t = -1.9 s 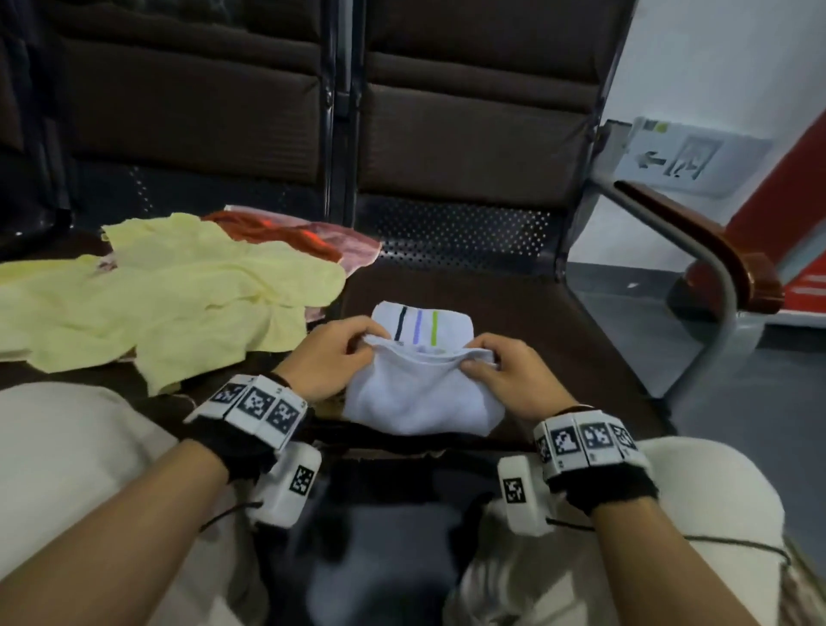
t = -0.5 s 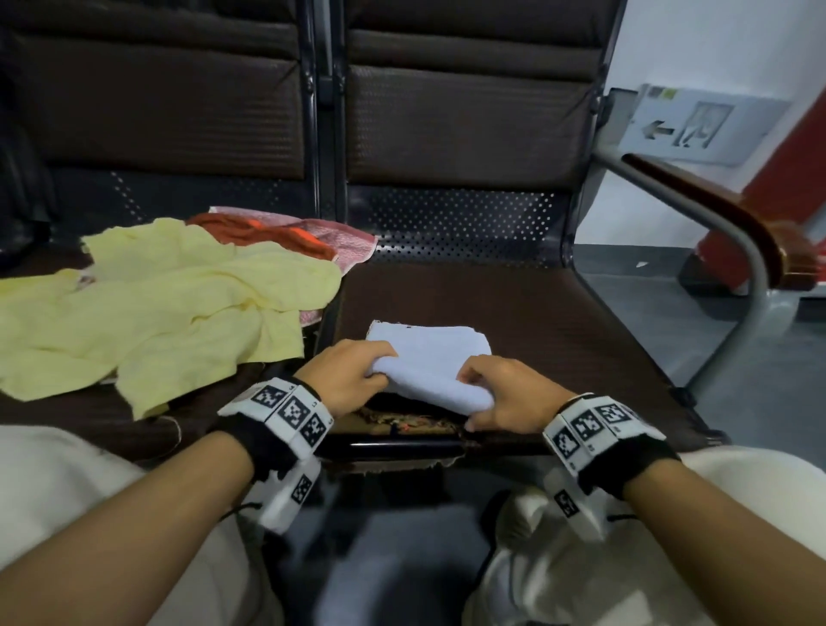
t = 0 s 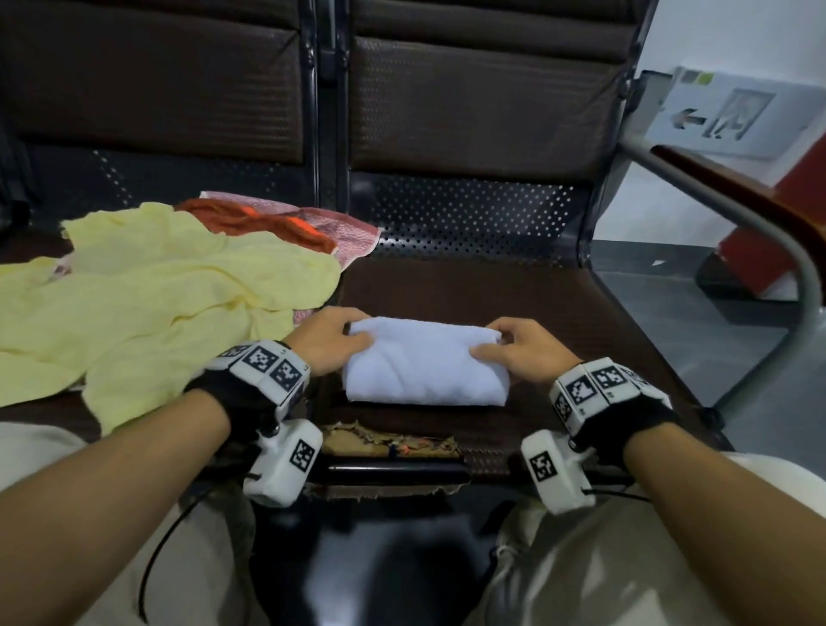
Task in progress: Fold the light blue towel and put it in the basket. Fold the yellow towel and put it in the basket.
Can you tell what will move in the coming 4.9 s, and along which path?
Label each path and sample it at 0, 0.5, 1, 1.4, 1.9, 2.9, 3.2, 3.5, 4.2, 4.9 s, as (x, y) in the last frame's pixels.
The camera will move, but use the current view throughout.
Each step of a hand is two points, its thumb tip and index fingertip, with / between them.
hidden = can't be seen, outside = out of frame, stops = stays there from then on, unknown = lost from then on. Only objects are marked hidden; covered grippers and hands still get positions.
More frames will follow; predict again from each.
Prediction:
light blue towel: (426, 363) (427, 368) (449, 379) outside outside outside outside hidden hidden hidden
yellow towel: (155, 323) (155, 323) (155, 323) (155, 323) (155, 323) (155, 323) (155, 323) (155, 323) (155, 323) (83, 314)
left hand: (370, 335)/(379, 328) (385, 354)/(394, 339) (466, 393)/(479, 332) (722, 322)/(699, 315) outside (799, 584)/(785, 587) (773, 324)/(770, 342) (443, 221)/(441, 235) (218, 330)/(210, 324) (207, 322)/(217, 310)
right hand: (470, 350)/(477, 345) (471, 350)/(498, 362) (489, 333)/(496, 298) outside outside outside (768, 389)/(748, 379) (538, 250)/(528, 253) (241, 346)/(253, 328) (257, 323)/(252, 306)

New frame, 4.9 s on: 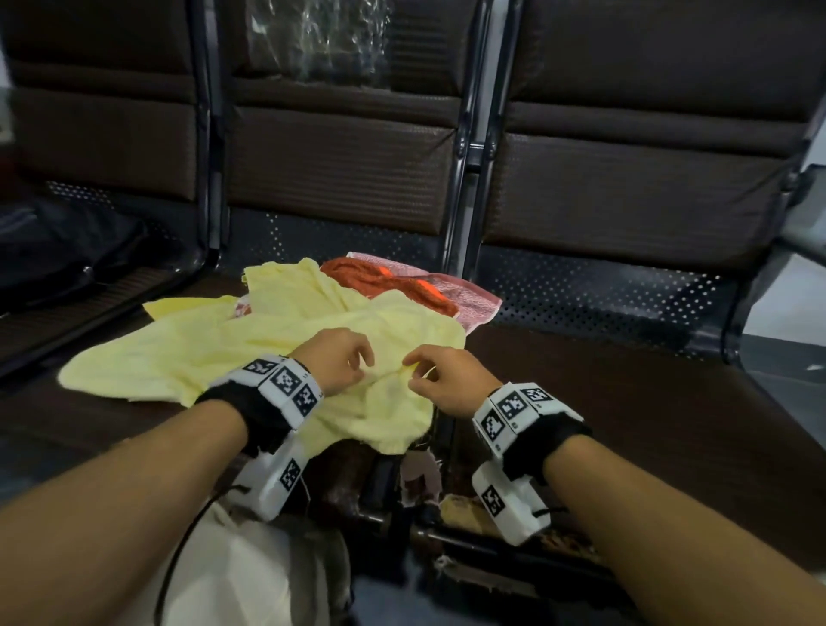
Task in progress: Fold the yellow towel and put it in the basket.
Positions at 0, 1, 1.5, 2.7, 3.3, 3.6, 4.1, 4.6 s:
yellow towel: (277, 351) (572, 402) (625, 457) (579, 379) (586, 387) (618, 357) (606, 388) (590, 393)
left hand: (362, 372)/(370, 361) (482, 315)/(486, 301) (535, 353)/(521, 361) (507, 286)/(504, 304) (545, 299)/(537, 318) (487, 314)/(499, 299) (520, 292)/(526, 311) (484, 323)/(497, 306)
right hand: (408, 379)/(402, 362) (626, 265)/(621, 288) (588, 358)/(586, 344) (622, 317)/(622, 324) (554, 339)/(550, 355) (647, 261)/(629, 282) (558, 318)/(560, 276) (555, 313)/(554, 327)

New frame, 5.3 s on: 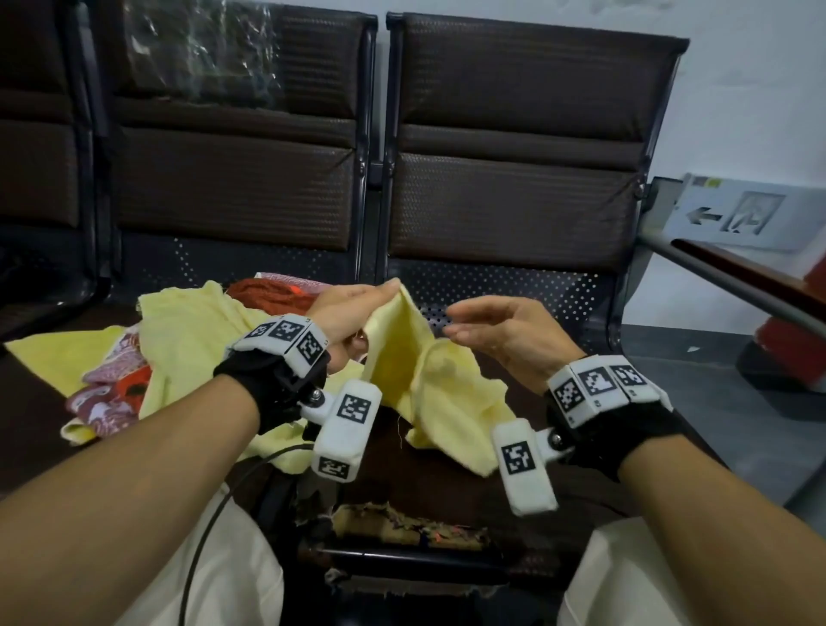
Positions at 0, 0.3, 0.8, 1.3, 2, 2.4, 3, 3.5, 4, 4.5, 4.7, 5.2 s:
yellow towel: (423, 385) (412, 399) (371, 393) (407, 398) (422, 393) (410, 386) (392, 404) (385, 406) (388, 400) (426, 362) (460, 351) (445, 393)
left hand: (403, 287)/(397, 305) (386, 295)/(376, 318) (355, 338)/(348, 348) (398, 331)/(395, 340) (412, 331)/(421, 328) (365, 303)/(382, 298) (307, 282)/(320, 285) (296, 291)/(301, 294) (299, 317)/(304, 308) (307, 303)/(319, 305) (301, 240)/(315, 252) (301, 220)/(317, 224)
right hand: (455, 344)/(448, 319) (451, 384)/(443, 383) (411, 443)/(402, 414) (405, 364)/(403, 366) (416, 337)/(419, 343) (430, 360)/(461, 375) (520, 398)/(529, 390) (543, 402)/(526, 392) (533, 365)/(555, 365) (614, 253)/(624, 253) (685, 204)/(674, 206) (635, 211)/(626, 224)

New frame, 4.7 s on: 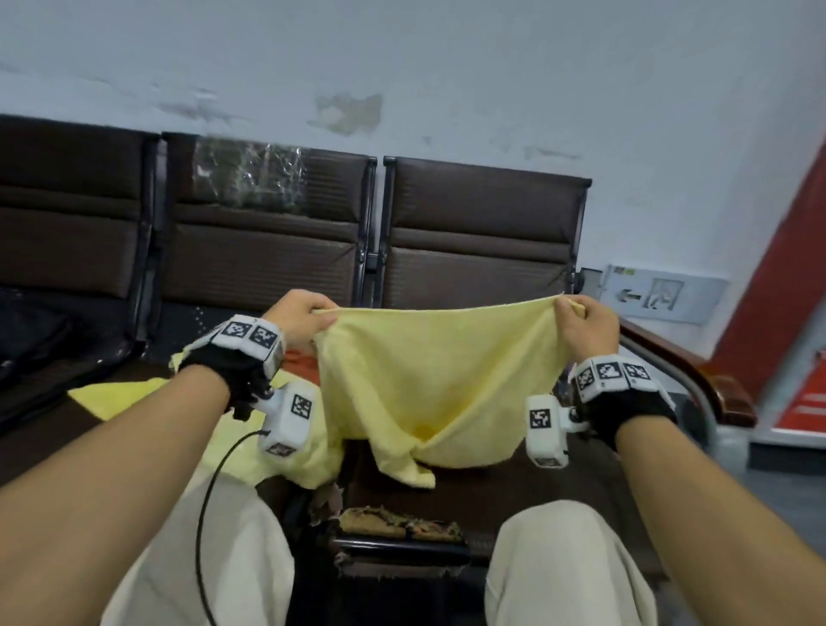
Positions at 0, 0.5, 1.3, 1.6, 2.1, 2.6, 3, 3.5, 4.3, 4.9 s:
yellow towel: (432, 385) (423, 415) (419, 469) (416, 469) (414, 468) (409, 461) (412, 437) (417, 396) (454, 436) (447, 476)
left hand: (334, 314)/(343, 321) (332, 301)/(343, 304) (394, 370)/(399, 367) (406, 382)/(414, 378) (394, 381)/(407, 376) (380, 374)/(398, 360) (381, 325)/(392, 320) (373, 273)/(386, 276) (402, 381)/(421, 376) (406, 412)/(423, 404)
right hand: (559, 296)/(557, 297) (538, 299)/(535, 306) (438, 396)/(434, 393) (413, 389)/(419, 389) (409, 395)/(419, 392) (442, 412)/(448, 396) (465, 337)/(464, 347) (468, 299)/(479, 288) (485, 402)/(485, 406) (477, 426)/(478, 427)

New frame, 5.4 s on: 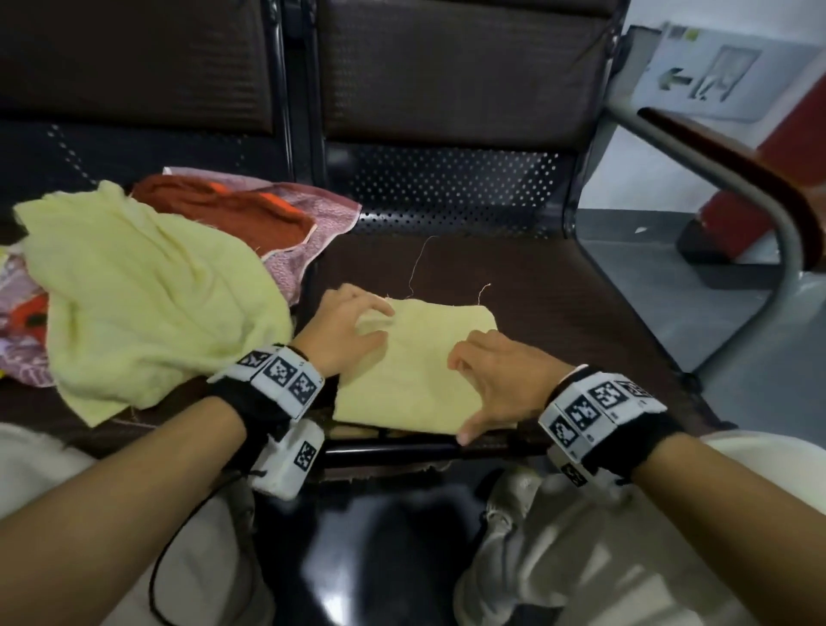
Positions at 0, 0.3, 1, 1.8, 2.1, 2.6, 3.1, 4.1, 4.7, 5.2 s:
yellow towel: (413, 365) (426, 350) (426, 360) (455, 346) (674, 327) outside outside hidden hidden hidden
yellow towel: (148, 297) (148, 297) (148, 297) (148, 297) (148, 297) (148, 297) (148, 297) (148, 297) (148, 297) (82, 282)
left hand: (385, 336)/(392, 316) (399, 409)/(400, 368) (374, 338)/(373, 334) (479, 366)/(483, 305) (593, 366)/(580, 340) outside outside (590, 219)/(602, 217) (180, 339)/(191, 316) (192, 320)/(192, 314)
right hand: (458, 438)/(453, 371) (489, 371)/(470, 363) (471, 339)/(490, 339) (489, 303)/(490, 278) outside outside outside (648, 253)/(640, 254) (250, 307)/(264, 303) (224, 304)/(221, 305)

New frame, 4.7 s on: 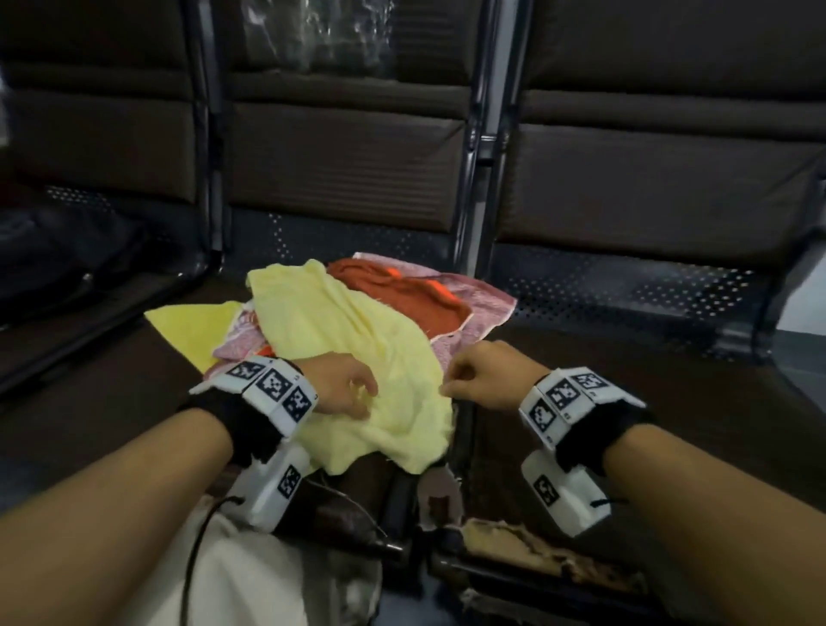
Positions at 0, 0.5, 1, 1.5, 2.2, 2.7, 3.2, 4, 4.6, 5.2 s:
yellow towel: (355, 355) (337, 356) (541, 374) (566, 398) (560, 417) (591, 388) (588, 427) (616, 434) (631, 385) (610, 425)
left hand: (370, 412)/(375, 390) (389, 399)/(386, 392) (512, 414)/(497, 348) (606, 329)/(563, 348) (606, 336)/(552, 350) (550, 325)/(525, 350) (588, 328)/(555, 351) (618, 358)/(607, 359) (519, 358)/(493, 367) (571, 302)/(554, 335)
right hand: (437, 394)/(446, 391) (421, 390)/(424, 391) (671, 300)/(677, 315) (641, 333)/(649, 335) (605, 334)/(609, 348) (680, 289)/(681, 314) (610, 346)/(604, 362) (622, 349)/(596, 328) (751, 249)/(746, 278) (656, 349)/(651, 339)

